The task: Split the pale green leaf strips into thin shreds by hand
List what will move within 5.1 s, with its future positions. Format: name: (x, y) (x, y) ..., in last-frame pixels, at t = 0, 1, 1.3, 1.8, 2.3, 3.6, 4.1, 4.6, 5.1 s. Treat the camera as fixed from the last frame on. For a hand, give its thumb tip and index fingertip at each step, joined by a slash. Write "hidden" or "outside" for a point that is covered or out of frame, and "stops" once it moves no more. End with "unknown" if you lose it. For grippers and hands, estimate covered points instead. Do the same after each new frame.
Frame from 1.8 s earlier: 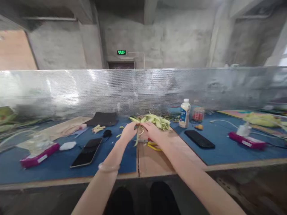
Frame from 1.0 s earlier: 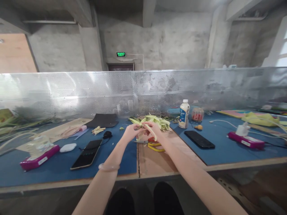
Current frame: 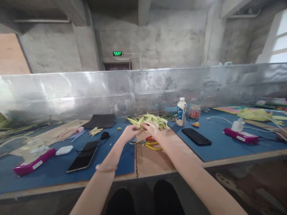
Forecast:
pale green leaf strip: (142, 126) (141, 127) (140, 128) (140, 129) (140, 129) (136, 124) (137, 125) stops
right hand: (142, 124)/(144, 128) (144, 123)/(145, 127) (144, 125)/(144, 129) (143, 129)/(141, 130) (143, 128)/(141, 129) (141, 123)/(138, 124) (141, 124)/(144, 129) stops

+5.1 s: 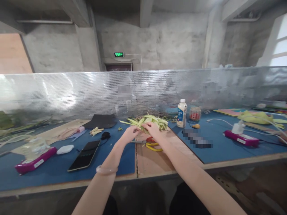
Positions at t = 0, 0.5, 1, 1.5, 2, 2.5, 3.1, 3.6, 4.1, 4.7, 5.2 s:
pale green leaf strip: (139, 127) (138, 125) (138, 125) (136, 124) stops
left hand: (141, 131)/(140, 132) (139, 126)/(139, 124) (141, 127)/(140, 125) (139, 125)/(140, 125) (139, 125)/(140, 125) (136, 124)/(136, 126) (136, 124)/(135, 125) (136, 123)/(136, 125) (137, 128)/(139, 125) (138, 129)/(140, 122) (139, 130)/(141, 123)
right hand: (143, 124)/(144, 128) (143, 124)/(142, 127) (141, 126)/(140, 128) (143, 125)/(139, 125) (141, 128)/(139, 129) (141, 130)/(139, 131) (138, 131)/(139, 132) (139, 131)/(140, 131) (139, 129)/(140, 129) (139, 128)/(141, 130) (140, 127)/(142, 130)

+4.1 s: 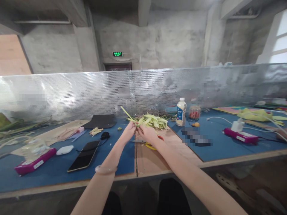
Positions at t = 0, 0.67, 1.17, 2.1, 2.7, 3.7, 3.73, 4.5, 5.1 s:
left hand: (137, 127)/(138, 124) (137, 128)/(139, 121) (138, 129)/(140, 123) (142, 129)/(141, 123) (142, 130)/(142, 123) (142, 127)/(142, 125) (142, 127)/(142, 125) (135, 123)/(136, 127) (134, 123)/(136, 127)
right hand: (139, 129)/(139, 128) (138, 127)/(141, 129) (139, 126)/(141, 130) (141, 125)/(138, 125) (142, 124)/(140, 124) (142, 123)/(142, 124) (142, 123)/(142, 124) (138, 128)/(137, 128) (138, 128)/(138, 128)

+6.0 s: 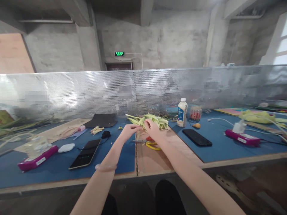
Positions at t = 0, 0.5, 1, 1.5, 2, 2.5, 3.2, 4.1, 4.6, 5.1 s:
pale green leaf strip: (141, 122) (141, 122) (141, 122) (139, 123) (139, 124) (138, 126) (137, 129) (136, 126) (135, 130) (138, 126)
right hand: (146, 122)/(144, 122) (145, 121)/(143, 122) (143, 122)/(142, 124) (140, 127)/(138, 124) (140, 129)/(137, 124) (140, 132)/(137, 124) (139, 129)/(138, 132) (136, 131)/(135, 122) (135, 131)/(133, 129) (140, 125)/(139, 127)

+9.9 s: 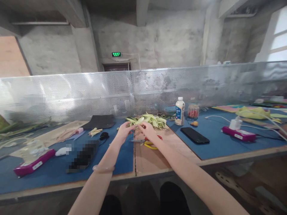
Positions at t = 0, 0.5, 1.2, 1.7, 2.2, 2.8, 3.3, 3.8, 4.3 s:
left hand: (136, 126)/(135, 123) (134, 125)/(131, 123) (136, 128)/(135, 125) (137, 129)/(137, 125) (137, 129)/(137, 126) (137, 128)/(137, 124) (138, 128)/(133, 116) (138, 129)/(137, 119) (138, 128)/(137, 120)
right hand: (138, 125)/(141, 130) (139, 125)/(137, 125) (138, 126)/(135, 125) (139, 125)/(136, 119) stops

